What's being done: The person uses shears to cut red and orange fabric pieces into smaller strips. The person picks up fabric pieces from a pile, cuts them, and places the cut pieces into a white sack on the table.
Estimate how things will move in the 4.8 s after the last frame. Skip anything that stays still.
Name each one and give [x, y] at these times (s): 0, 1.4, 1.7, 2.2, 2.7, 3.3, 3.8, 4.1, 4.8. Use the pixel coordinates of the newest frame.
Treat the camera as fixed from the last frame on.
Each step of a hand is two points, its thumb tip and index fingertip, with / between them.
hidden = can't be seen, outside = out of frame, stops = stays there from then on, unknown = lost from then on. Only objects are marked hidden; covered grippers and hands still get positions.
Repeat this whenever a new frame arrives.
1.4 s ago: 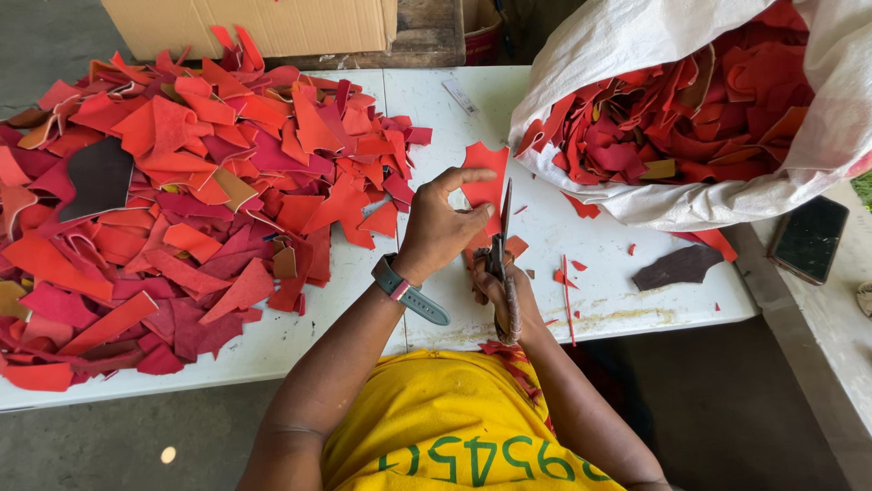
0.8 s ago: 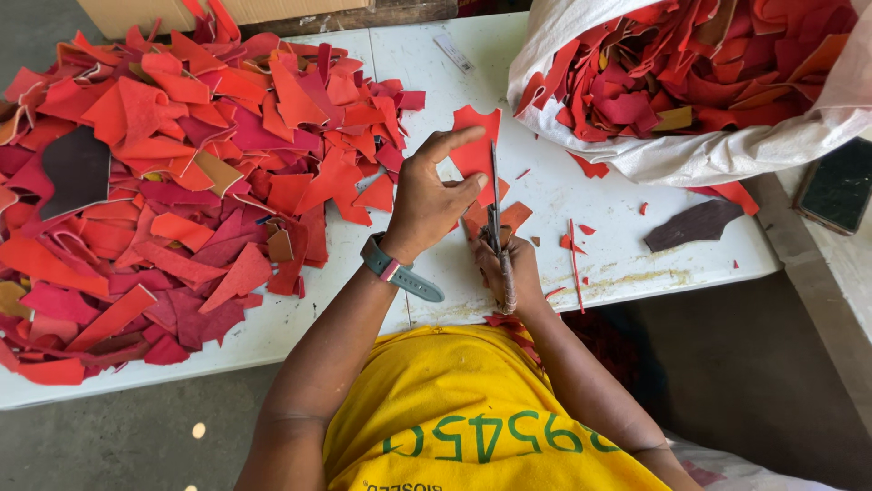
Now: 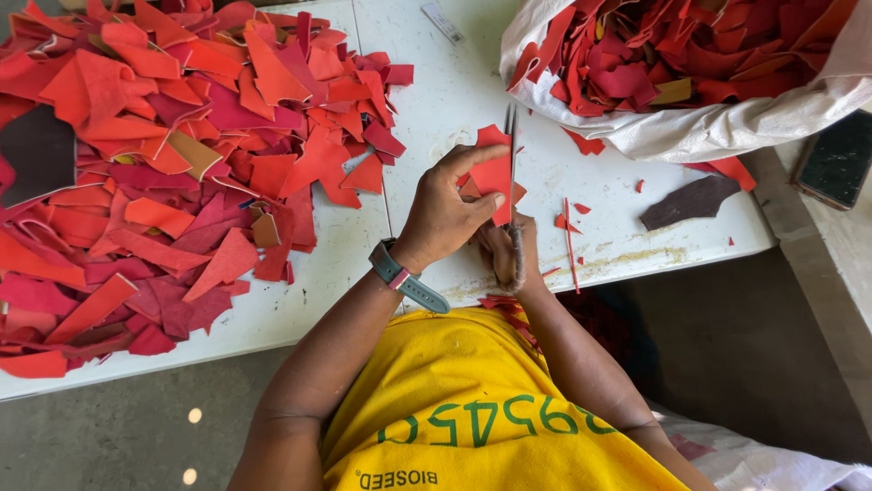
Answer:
large metal shears: [514, 205] [607, 208] [608, 209] [606, 212] [548, 233] [517, 206] [516, 202] [524, 199] [608, 210]
short red fabric piece: [492, 170] [518, 241] stops
pointed orange fabric piece: hidden [511, 200] [518, 212] [503, 160] [478, 136] [507, 172] [495, 191] [481, 182] [291, 114]
left hand: [497, 198]/[502, 149] [501, 219]/[486, 187] [505, 203]/[498, 196] [481, 182]/[470, 157] [462, 156]/[463, 131] [494, 188]/[498, 142] [495, 191]/[498, 148] [485, 182]/[470, 136] [475, 155]/[458, 136]
right hand: [485, 217]/[481, 228] [580, 216]/[574, 230] [581, 216]/[575, 230] [579, 218]/[572, 229] [531, 265]/[527, 272] [485, 223]/[486, 232] [487, 220]/[486, 232] [503, 214]/[494, 227] [581, 217]/[571, 229]

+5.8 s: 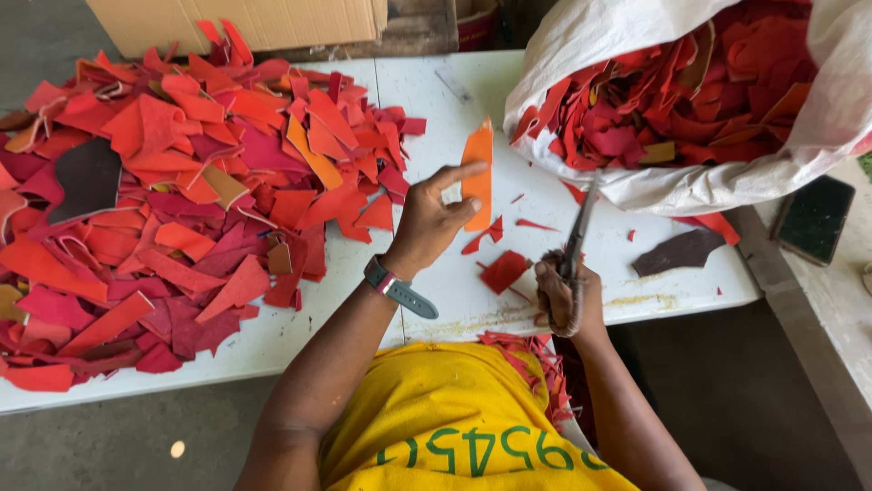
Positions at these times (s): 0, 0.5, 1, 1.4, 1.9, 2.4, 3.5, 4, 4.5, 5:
large metal shears: [571, 256] [496, 263] [495, 256] [502, 254] [513, 252] [523, 246] [615, 258] [607, 254] [604, 255] [558, 258]
short red fabric piece: [505, 270] [505, 270] [505, 270] [505, 270] [505, 270] [505, 270] [505, 270] [491, 245] [480, 226] [463, 208]
orange fabric strip: [477, 177] [470, 165] [471, 165] [482, 187] [494, 213] [506, 233] [325, 138] stops
left hand: [477, 203]/[484, 167] [475, 200]/[473, 151] [478, 200]/[477, 152] [488, 223]/[488, 175] [495, 224]/[496, 178] [504, 247]/[508, 196] [417, 210]/[410, 189] [507, 281]/[507, 275] [448, 202]/[473, 202] [462, 215]/[458, 178]
right hand: [542, 268]/[540, 275] [482, 283]/[474, 274] [476, 275]/[479, 285] [482, 268]/[482, 277] [483, 265]/[486, 271] [495, 261]/[489, 265] [594, 260]/[588, 278] [584, 255]/[576, 271] [582, 257]/[575, 269] [532, 267]/[533, 278]

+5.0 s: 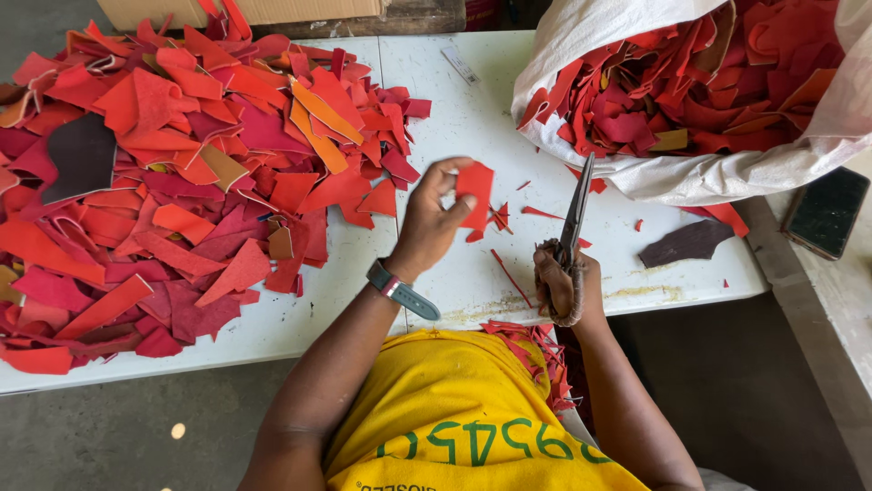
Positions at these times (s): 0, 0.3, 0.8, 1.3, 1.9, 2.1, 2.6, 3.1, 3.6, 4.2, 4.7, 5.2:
large metal shears: [568, 245] [648, 247] [665, 239] [648, 217] [612, 259] [630, 256] [635, 250] [564, 211] [538, 222] [571, 207] [541, 128] [565, 178]
short red fabric piece: [474, 191] [345, 118] [386, 167] stops
long tapered red fabric piece: [593, 183] [593, 183] [593, 183] [598, 173] [551, 198] [549, 199] [529, 238] [498, 183] [478, 180] [463, 198] [478, 235] [459, 202]
left hand: [472, 199]/[468, 160] [371, 124]/[332, 78] [574, 282]/[582, 245] [507, 342]/[545, 286] [538, 250]/[536, 235] [517, 212]/[553, 197] [523, 218]/[526, 221] [494, 196]/[478, 134] [472, 184]/[451, 137] [442, 193]/[418, 138] [472, 278]/[481, 225] [453, 217]/[461, 175]
right hand: [541, 254]/[541, 265] [615, 249]/[609, 259] [634, 242]/[628, 255] [644, 231]/[672, 239] [619, 271]/[645, 271] [621, 272]/[633, 275] [621, 267]/[625, 274] [534, 225]/[522, 218] [480, 254]/[495, 241] [523, 235]/[530, 220] [494, 171]/[509, 157] [536, 189]/[534, 211]

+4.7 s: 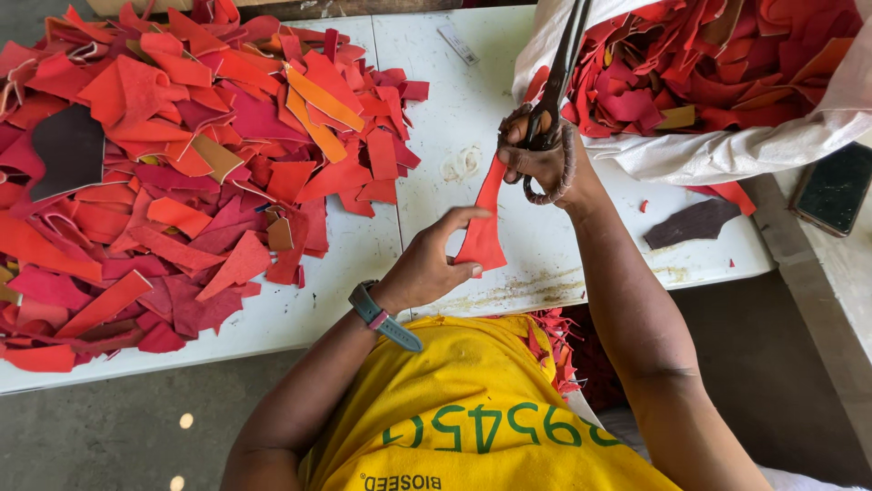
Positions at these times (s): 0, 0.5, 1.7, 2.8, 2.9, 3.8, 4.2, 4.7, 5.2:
large metal shears: [549, 106] [575, 159] [484, 229] [492, 231] [492, 229] [518, 211] [521, 207] [512, 213] [513, 206]
long tapered red fabric piece: [484, 221] [463, 187] [455, 125] [470, 154] [468, 154] [469, 196] [463, 200] [483, 207] [495, 213]
left hand: [477, 266]/[487, 211] [458, 202]/[465, 158] [459, 150]/[463, 76] [473, 177]/[482, 109] [472, 176]/[479, 110] [479, 154]/[474, 132] [469, 151]/[456, 131] [488, 149]/[480, 133] [504, 152]/[495, 136]
right hand: [500, 153]/[516, 138] [544, 171]/[542, 194] [467, 250]/[464, 234] [473, 242]/[472, 248] [472, 240]/[473, 251] [498, 222]/[477, 231] [473, 228]/[470, 241] [498, 220]/[486, 226] [486, 231]/[491, 237]

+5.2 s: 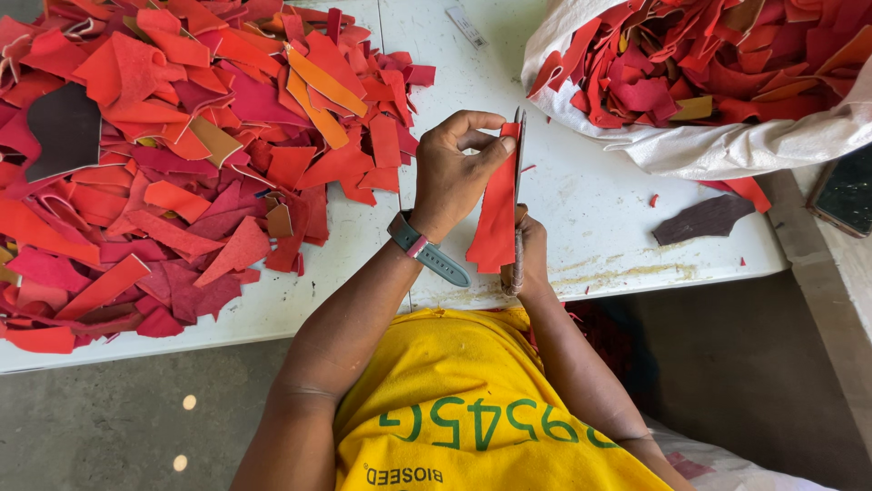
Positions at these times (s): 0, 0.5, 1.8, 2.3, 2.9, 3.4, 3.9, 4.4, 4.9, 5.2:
large metal shears: [518, 198] [515, 199] [643, 221] [679, 195] [757, 115] [763, 127] [648, 174] [638, 181] [641, 189] [615, 198]
long tapered red fabric piece: [497, 205] [499, 203] outside stops
left hand: [509, 141]/[500, 124] [503, 139]/[495, 122] [510, 186]/[507, 158] [597, 162]/[594, 141] [622, 111]/[616, 78] [663, 105]/[650, 74] [760, 93]/[732, 4] [750, 128]/[817, 33] [715, 129]/[767, 62] [692, 106]/[724, 82]
right hand: [489, 223]/[494, 229] [490, 229]/[495, 233] [611, 225]/[606, 248] [654, 196]/[642, 215] [754, 91]/[752, 107] [784, 87]/[773, 106] [648, 146]/[635, 170] [639, 151]/[631, 167] [637, 149]/[622, 167] [613, 168]/[610, 190]

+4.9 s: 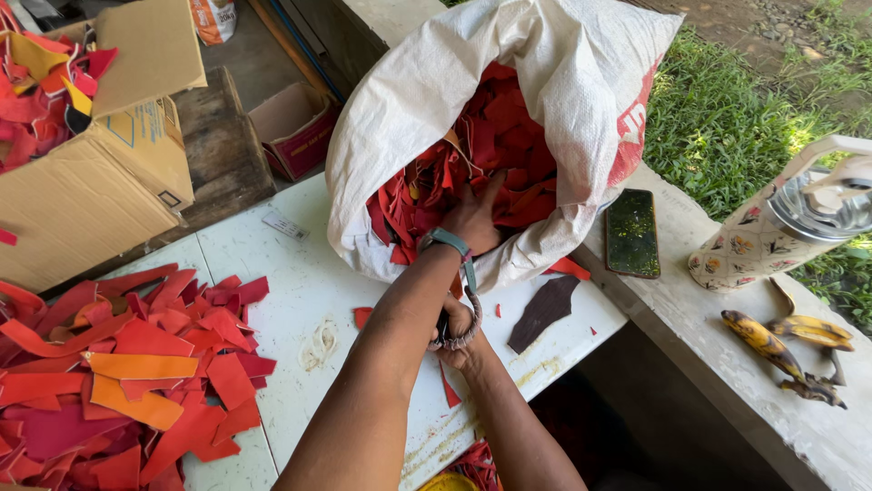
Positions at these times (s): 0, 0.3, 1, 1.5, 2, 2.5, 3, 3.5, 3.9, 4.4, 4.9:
large metal shears: [450, 321] [433, 338] [395, 369] [424, 378] [378, 317] [440, 355] [483, 370] [490, 341] [415, 353] [446, 341] [443, 348]
bunch of red fabric scraps: [493, 205] [482, 207] [386, 316] [326, 308] stops
bunch of red and orange fabric scraps: hidden hidden hidden [517, 197] [509, 167] [462, 235] [382, 334] [361, 372] [356, 353] stops
left hand: [492, 235]/[498, 174] [464, 226]/[475, 201] [386, 322]/[394, 230] [523, 173]/[514, 174] [523, 148]/[508, 150] [437, 237]/[435, 224] [354, 350]/[357, 339] [328, 428]/[314, 387] [353, 439]/[295, 354] [321, 405]/[296, 347] [307, 444]/[284, 397]
right hand: [431, 288]/[425, 310] [419, 313]/[424, 333] [393, 397]/[409, 395] [418, 389]/[407, 376] [412, 381]/[417, 335] [439, 380]/[437, 373] [481, 378]/[498, 360] [487, 358]/[515, 347] [403, 383]/[435, 365] [422, 358]/[430, 364] [420, 359]/[426, 367]

